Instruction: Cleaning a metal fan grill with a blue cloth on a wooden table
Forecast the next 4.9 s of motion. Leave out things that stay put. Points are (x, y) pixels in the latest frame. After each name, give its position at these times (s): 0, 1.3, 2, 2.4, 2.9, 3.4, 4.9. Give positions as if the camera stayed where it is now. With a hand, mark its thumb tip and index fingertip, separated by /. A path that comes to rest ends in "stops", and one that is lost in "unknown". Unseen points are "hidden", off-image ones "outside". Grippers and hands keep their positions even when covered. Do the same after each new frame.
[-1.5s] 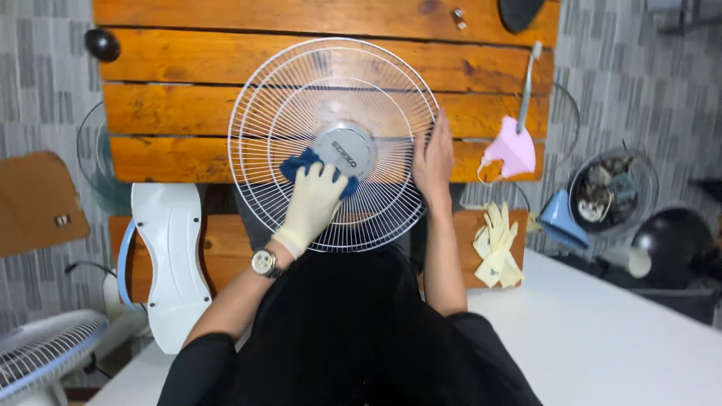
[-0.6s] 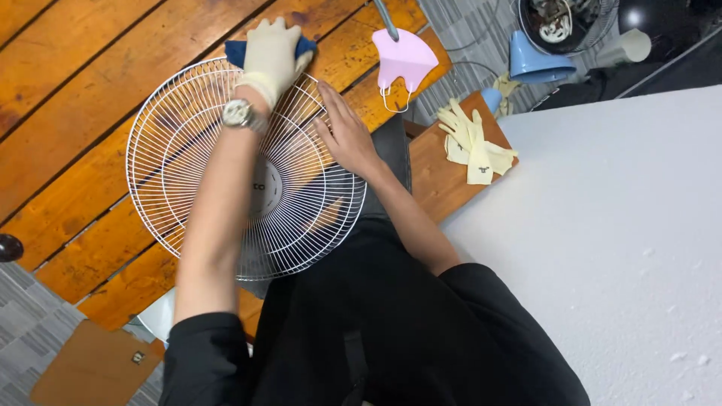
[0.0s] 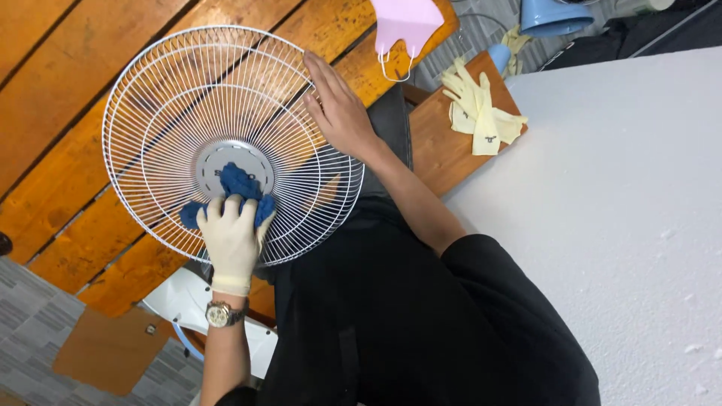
white wire fan grill: (233, 149) (236, 149) (240, 151) (238, 161) (225, 165) (231, 159) (233, 159)
blue cloth: (233, 196) (231, 165) outside (256, 49) (223, 178) (244, 25) (241, 112)
left hand: (276, 209)/(252, 203) (267, 169)/(257, 166) outside (306, 56)/(291, 34) (265, 204)/(246, 185) (286, 43)/(272, 5) (277, 119)/(266, 99)
right hand: (305, 95)/(305, 57) (310, 98)/(301, 71) (309, 102)/(304, 74) (305, 102)/(300, 73) (295, 102)/(289, 67) (301, 95)/(295, 59) (305, 95)/(299, 62)

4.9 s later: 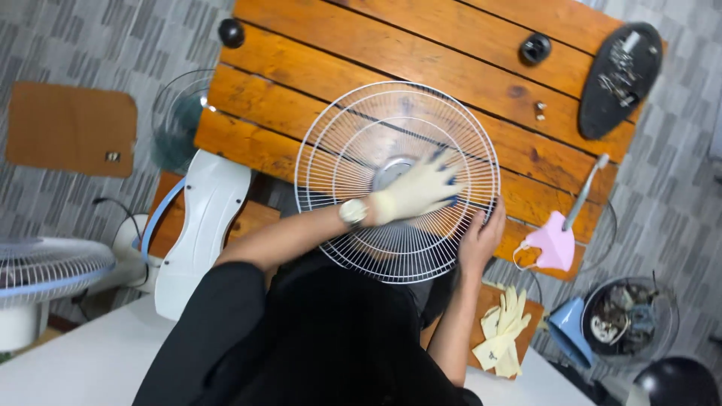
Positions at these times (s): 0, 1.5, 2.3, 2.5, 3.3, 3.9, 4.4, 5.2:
blue cloth: (444, 176) (394, 180) (494, 151) (500, 151) (380, 211) (482, 158) (490, 170) (481, 188)
left hand: (454, 201)/(466, 189) (388, 220)/(394, 199) (491, 166)/(498, 151) (495, 163)/(501, 150) (379, 227)/(392, 201) (475, 176)/(499, 158) (466, 178)/(478, 172) (488, 200)/(490, 177)
right hand: (482, 212)/(499, 197) (482, 212)/(498, 196) (487, 214)/(505, 199) (488, 215)/(505, 199) (483, 215)/(500, 199) (487, 217)/(503, 201) (483, 214)/(498, 201) (494, 332)/(524, 340)

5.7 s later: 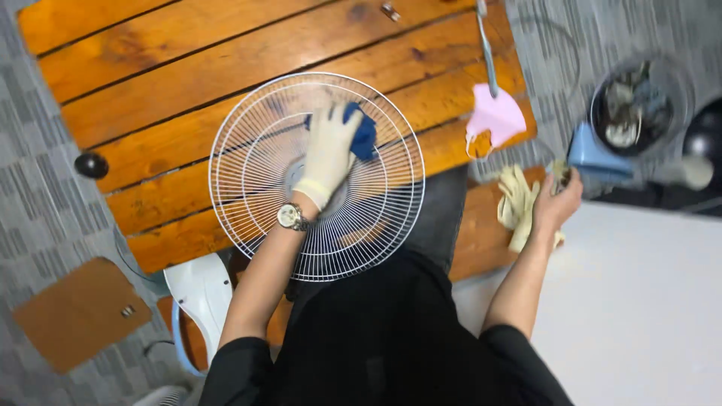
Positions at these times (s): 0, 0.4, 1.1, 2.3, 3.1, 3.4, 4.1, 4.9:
blue cloth: (354, 132) (329, 199) (388, 121) (283, 59) (296, 136) (312, 162) (310, 61) (327, 159)
left hand: (344, 147)/(361, 116) (332, 214)/(333, 185) (384, 138)/(400, 107) (286, 64)/(280, 57) (293, 157)/(295, 123) (318, 174)/(318, 148) (313, 70)/(306, 57) (325, 161)/(331, 144)
right hand: (547, 174)/(569, 167) (391, 141)/(397, 116) (397, 163)/(412, 132) (363, 83)/(363, 71) (353, 83)/(348, 73) (357, 89)/(348, 79) (359, 94)/(357, 78) (360, 95)/(356, 81)

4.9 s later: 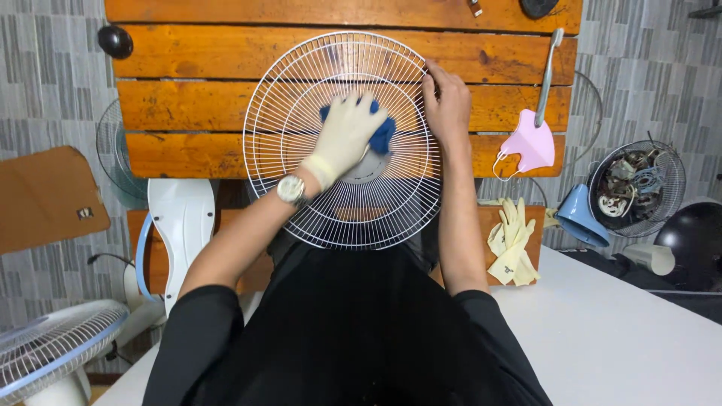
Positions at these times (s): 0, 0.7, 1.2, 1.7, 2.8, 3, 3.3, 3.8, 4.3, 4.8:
white wire fan grill: (345, 142) (346, 145) (345, 145) (350, 144) (358, 146) (358, 146) (358, 149) (360, 147) (360, 153) (356, 151)
blue cloth: (370, 127) (405, 49) (358, 150) (357, 147) (366, 150) (366, 151) (366, 157) (383, 105) (409, 36) (374, 25)
left hand: (367, 129)/(380, 114) (404, 61)/(407, 41) (353, 161)/(367, 133) (355, 164)/(363, 132) (363, 163)/(369, 131) (365, 167)/(370, 135) (363, 170)/(369, 137) (381, 100)/(394, 91) (407, 35)/(406, 24) (378, 31)/(371, 21)
right hand: (427, 76)/(425, 62) (435, 80)/(430, 70) (431, 81)/(428, 71) (447, 153)/(452, 152) (447, 184)/(453, 186) (445, 184)/(453, 192) (453, 179)/(464, 191) (401, 150)/(439, 115) (399, 154)/(439, 118) (398, 139)/(428, 99)

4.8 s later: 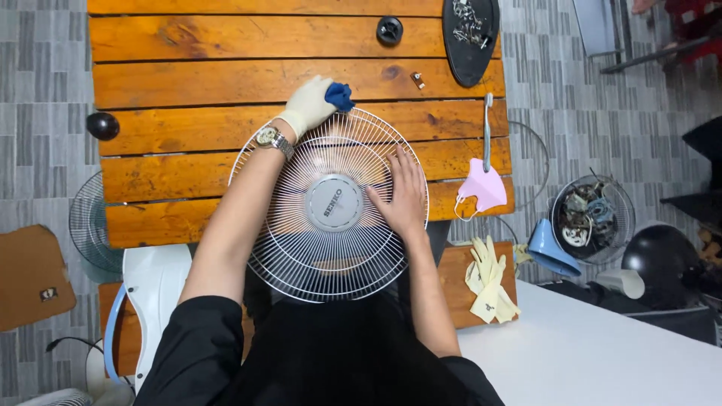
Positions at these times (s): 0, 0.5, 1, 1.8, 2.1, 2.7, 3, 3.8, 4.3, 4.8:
white wire fan grill: (329, 202) (328, 212) (327, 213) (322, 199) (322, 203) (321, 208) (321, 209) (329, 203) (337, 196) (272, 212)
blue cloth: (337, 97) (325, 109) (330, 109) (352, 162) (368, 113) (340, 179) (327, 223) (380, 164) (398, 121) (23, 193)
left hand: (341, 102)/(335, 94) (325, 116)/(318, 102) (326, 116)/(331, 98) (348, 156)/(364, 148) (367, 117)/(367, 103) (334, 189)/(347, 167) (327, 236)/(335, 213) (376, 172)/(393, 155) (383, 122)/(393, 109) (22, 179)/(46, 175)
right hand: (366, 189)/(388, 153) (367, 189)/(380, 155) (367, 189)/(378, 156) (388, 177)/(397, 152) (388, 177)/(397, 153) (383, 180)/(393, 155) (383, 187)/(398, 160) (413, 227)/(420, 234) (434, 216)/(433, 223) (370, 304)/(374, 283)

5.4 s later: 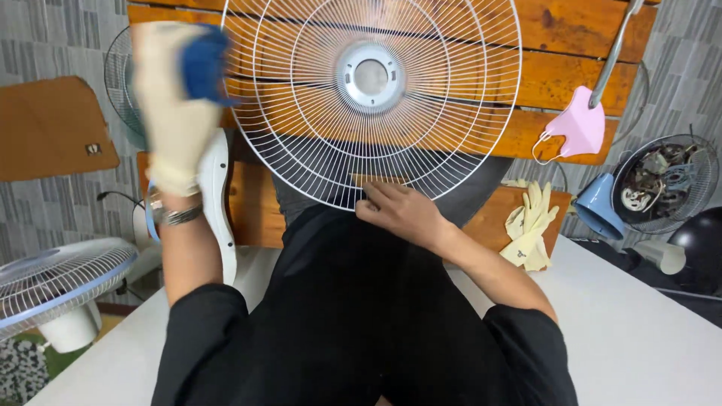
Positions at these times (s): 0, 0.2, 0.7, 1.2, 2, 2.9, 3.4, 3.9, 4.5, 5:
white wire fan grill: (370, 72) (371, 72) (377, 76) (376, 100) (378, 98) (383, 91) (381, 92) (381, 99) (385, 95) (385, 94)
blue cloth: (205, 65) (299, 60) (371, 51) (389, 114) (390, 69) (379, 113) (381, 106) (378, 137) (381, 63) (416, 142)
left hand: (205, 83)/(208, 35) (286, 76)/(296, 32) (363, 68)/(369, 32) (389, 127)/(398, 100) (379, 71)/(391, 50) (385, 106)/(390, 102) (388, 101)/(393, 99) (373, 148)/(379, 125) (362, 73)/(384, 28) (411, 143)/(432, 136)
right hand: (371, 196)/(372, 208) (367, 210)/(367, 201) (495, 58)/(518, 45) (507, 82)/(511, 89) (509, 87)/(512, 93) (510, 94)/(519, 89) (510, 100)/(517, 96) (509, 108)/(512, 109) (513, 105)/(514, 108) (510, 110)/(516, 104)

